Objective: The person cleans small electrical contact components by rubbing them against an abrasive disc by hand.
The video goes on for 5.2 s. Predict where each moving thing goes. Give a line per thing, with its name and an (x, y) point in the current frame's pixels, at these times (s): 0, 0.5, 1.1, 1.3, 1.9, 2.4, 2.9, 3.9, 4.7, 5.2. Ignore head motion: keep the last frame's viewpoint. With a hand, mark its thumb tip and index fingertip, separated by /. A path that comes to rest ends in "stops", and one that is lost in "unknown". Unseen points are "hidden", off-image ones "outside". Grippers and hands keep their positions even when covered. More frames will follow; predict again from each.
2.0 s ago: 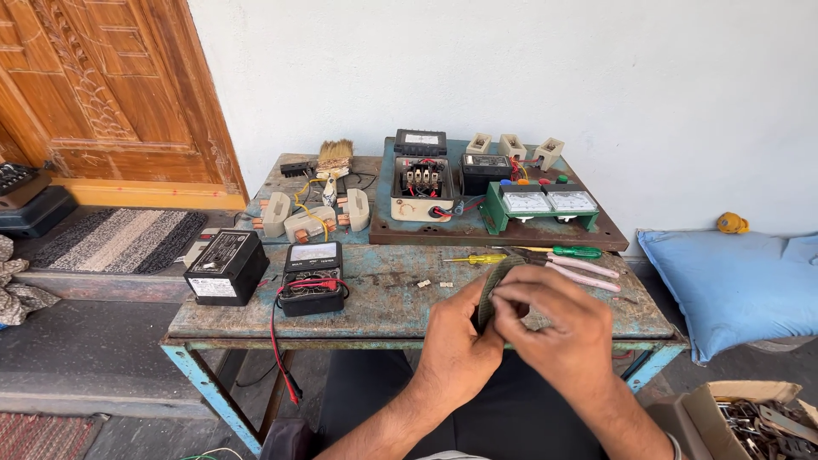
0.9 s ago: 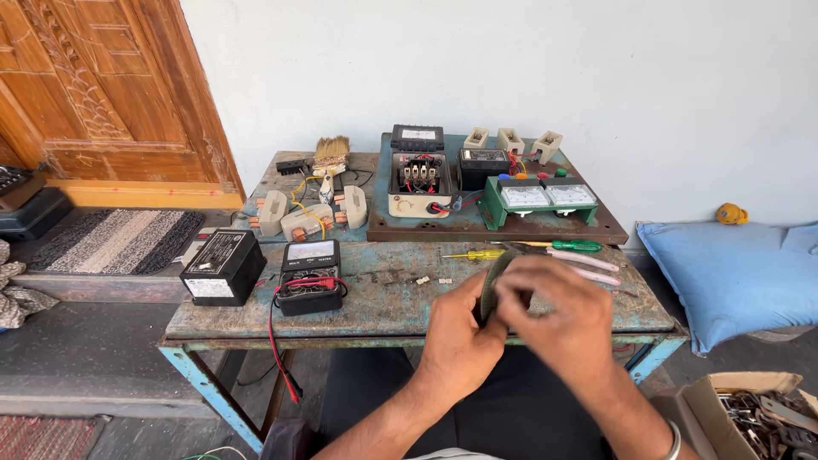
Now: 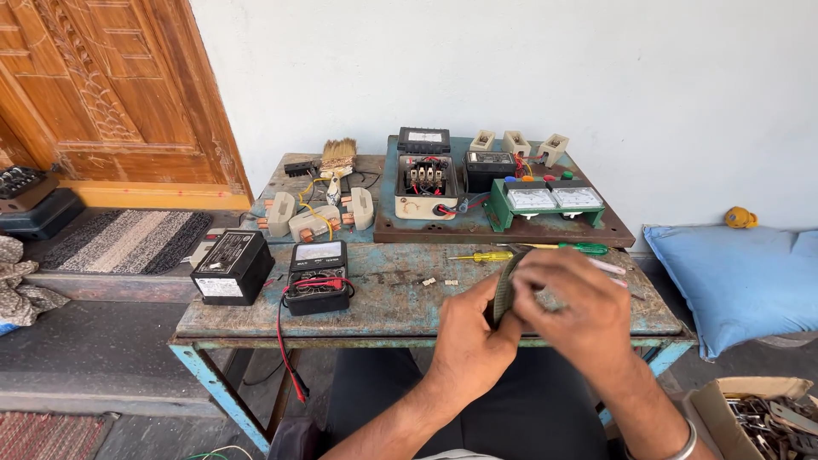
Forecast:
left hand: (512, 314)/(525, 287) (511, 313)/(524, 285) (509, 304)/(522, 276) (505, 306)/(522, 277) (509, 313)/(522, 279) (508, 310)/(521, 274) (502, 313)/(508, 293) (507, 305)/(518, 282) (510, 313)/(531, 262) (515, 303)/(533, 264)
right hand: (520, 280)/(522, 271) (505, 291)/(510, 280) (512, 276)/(517, 265) (512, 281)/(513, 269) (507, 290)/(515, 280) (517, 277)/(520, 268) (513, 278)/(515, 269) (515, 269)/(517, 255) (520, 275)/(521, 257) (542, 250)/(532, 250)

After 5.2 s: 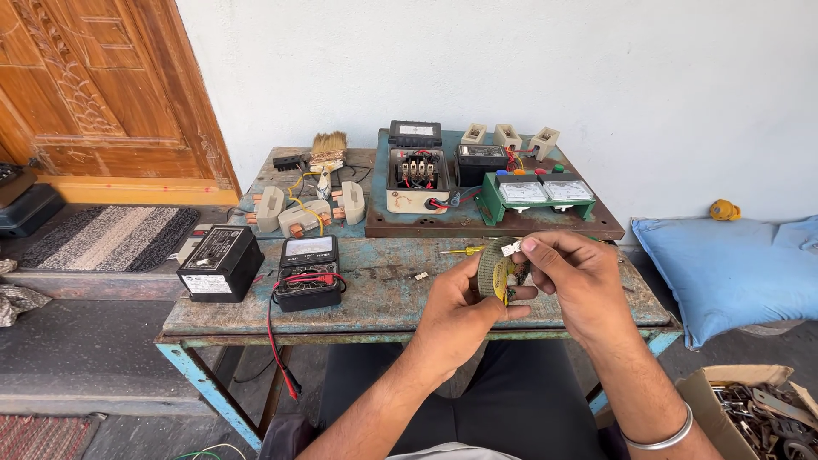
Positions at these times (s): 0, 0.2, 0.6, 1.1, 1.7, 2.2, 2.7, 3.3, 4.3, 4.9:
round abrasive disc: (500, 273) (499, 277) (495, 282) (485, 281) (488, 268) (490, 272) stops
small metal contact piece: (511, 249) (511, 248) (503, 252) (497, 270) (504, 258) hidden hidden hidden hidden hidden
left hand: (504, 298)/(522, 259) (498, 296)/(519, 258) (489, 274)/(495, 250) (487, 268)/(494, 250) (482, 270)/(486, 239) (497, 285)/(504, 236) (505, 296)/(514, 238) (498, 294)/(507, 245) (494, 296)/(496, 237) (505, 289)/(514, 239)
right hand: (531, 245)/(522, 245) (529, 246)/(520, 247) (525, 253)/(519, 245) (510, 280)/(509, 264) (517, 269)/(517, 255) (504, 270)/(506, 249) (506, 269)/(507, 252) (486, 281)/(491, 269) (499, 277)/(500, 265) (493, 277)/(500, 267)

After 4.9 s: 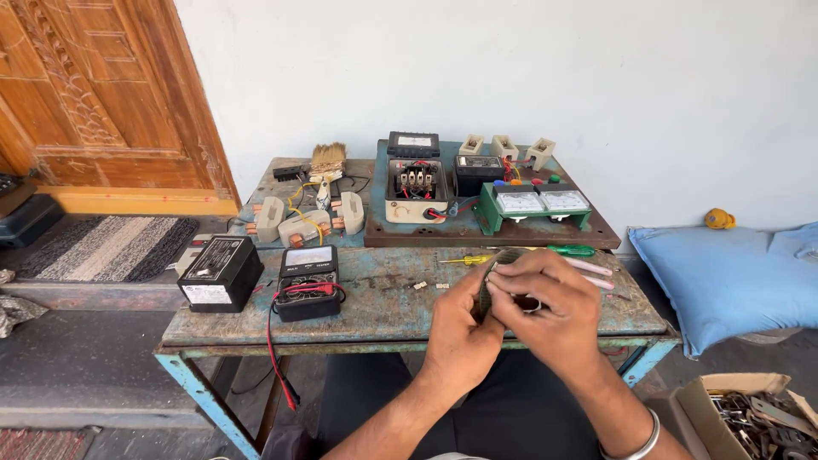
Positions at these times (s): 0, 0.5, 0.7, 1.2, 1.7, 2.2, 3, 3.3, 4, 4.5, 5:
left hand: (507, 298)/(515, 249) (511, 301)/(518, 253) (508, 302)/(507, 252) (505, 305)/(513, 255) (509, 292)/(517, 249) (500, 305)/(509, 250) (496, 302)/(505, 254) (495, 314)/(495, 240) (491, 277)/(503, 256) (493, 275)/(498, 268) (490, 272)/(492, 274)
right hand: (495, 287)/(501, 277) (500, 294)/(506, 285) (501, 291)/(505, 283) (506, 267)/(511, 260) (500, 280)/(505, 272) (504, 284)/(507, 276) (491, 286)/(489, 274) (497, 284)/(497, 273) (515, 297)/(537, 316) (518, 287)/(542, 320) (502, 280)/(521, 304)

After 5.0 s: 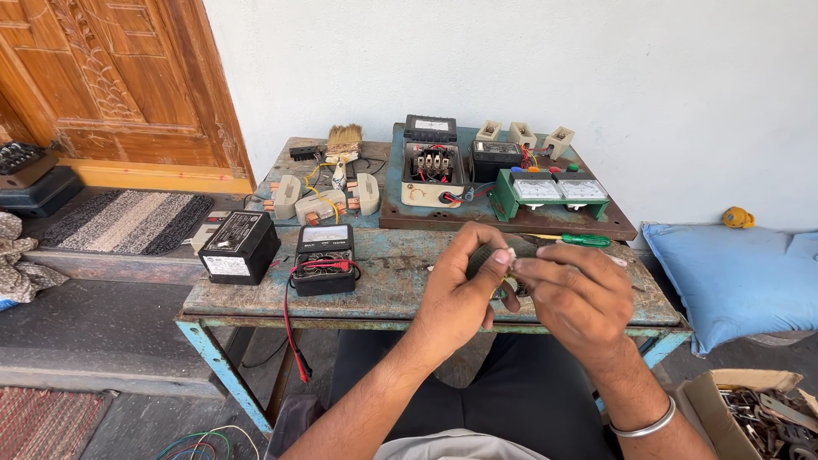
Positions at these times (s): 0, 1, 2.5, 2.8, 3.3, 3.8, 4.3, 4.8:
round abrasive disc: (507, 266) (544, 258) (547, 264) (545, 268) (538, 269) (533, 277) (535, 281) (527, 281)
small metal contact piece: (511, 257) (495, 243) (498, 251) (497, 253) (495, 247) stops
left hand: (505, 255)/(507, 257) (483, 246)/(492, 243) (485, 253)/(494, 255) (482, 254)/(493, 253) (481, 250)/(491, 248) stops
right hand: (517, 263)/(536, 287) (539, 234)/(532, 237) (537, 249)/(564, 203) (532, 253)/(557, 206) (524, 257)/(544, 206) (520, 265)/(544, 212) (522, 270)/(549, 210) (515, 274)/(541, 226)

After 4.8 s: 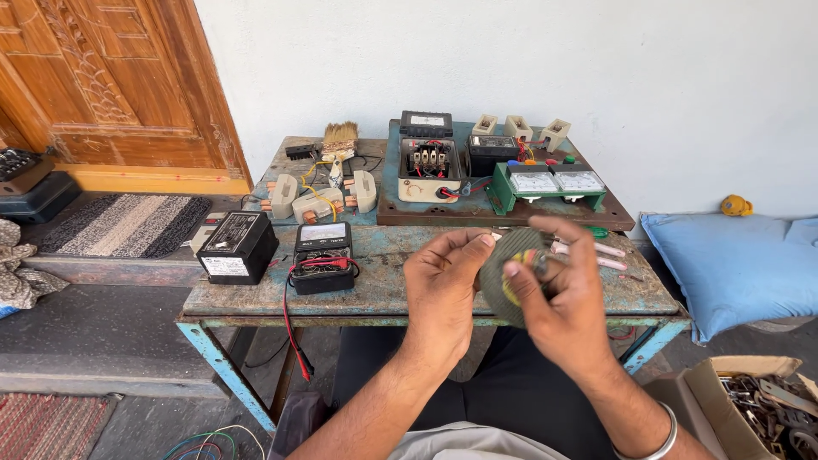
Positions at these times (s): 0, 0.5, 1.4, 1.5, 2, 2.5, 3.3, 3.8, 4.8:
round abrasive disc: (524, 275) (518, 288) (540, 267) (521, 285) (519, 284) (513, 286) (531, 280) (545, 268) (539, 275)
right hand: (512, 268)/(537, 220) (502, 283)/(521, 238) (534, 254)/(556, 219) (510, 272)/(529, 230) (507, 271)/(525, 229) (501, 276)/(520, 234) (521, 272)/(538, 228) (539, 258)/(565, 217) (530, 263)/(552, 219)

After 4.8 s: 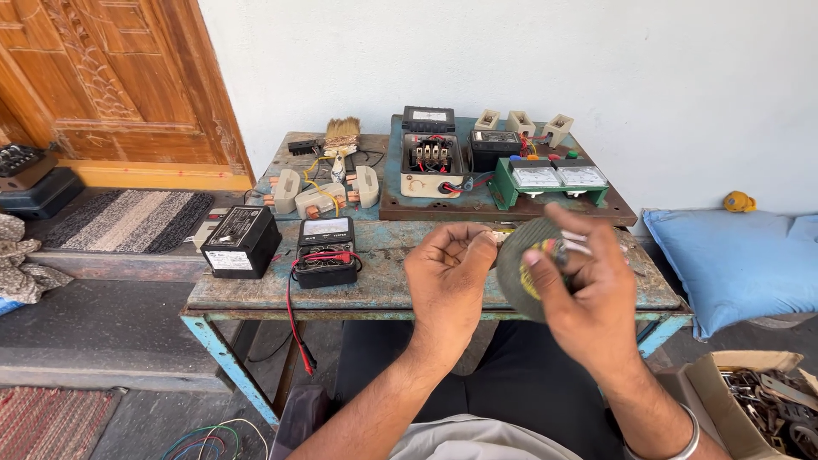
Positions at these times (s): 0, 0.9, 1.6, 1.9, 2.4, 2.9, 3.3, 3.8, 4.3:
round abrasive disc: (542, 267) (530, 273) (540, 267) (526, 279) (521, 288) (535, 274) (550, 254) (540, 267) (530, 273)
right hand: (533, 255)/(555, 212) (517, 267)/(534, 220) (529, 257)/(547, 209) (513, 273)/(525, 222) (505, 286)/(510, 236) (518, 271)/(530, 218) (541, 247)/(563, 200) (524, 258)/(540, 209) (511, 270)/(522, 216)

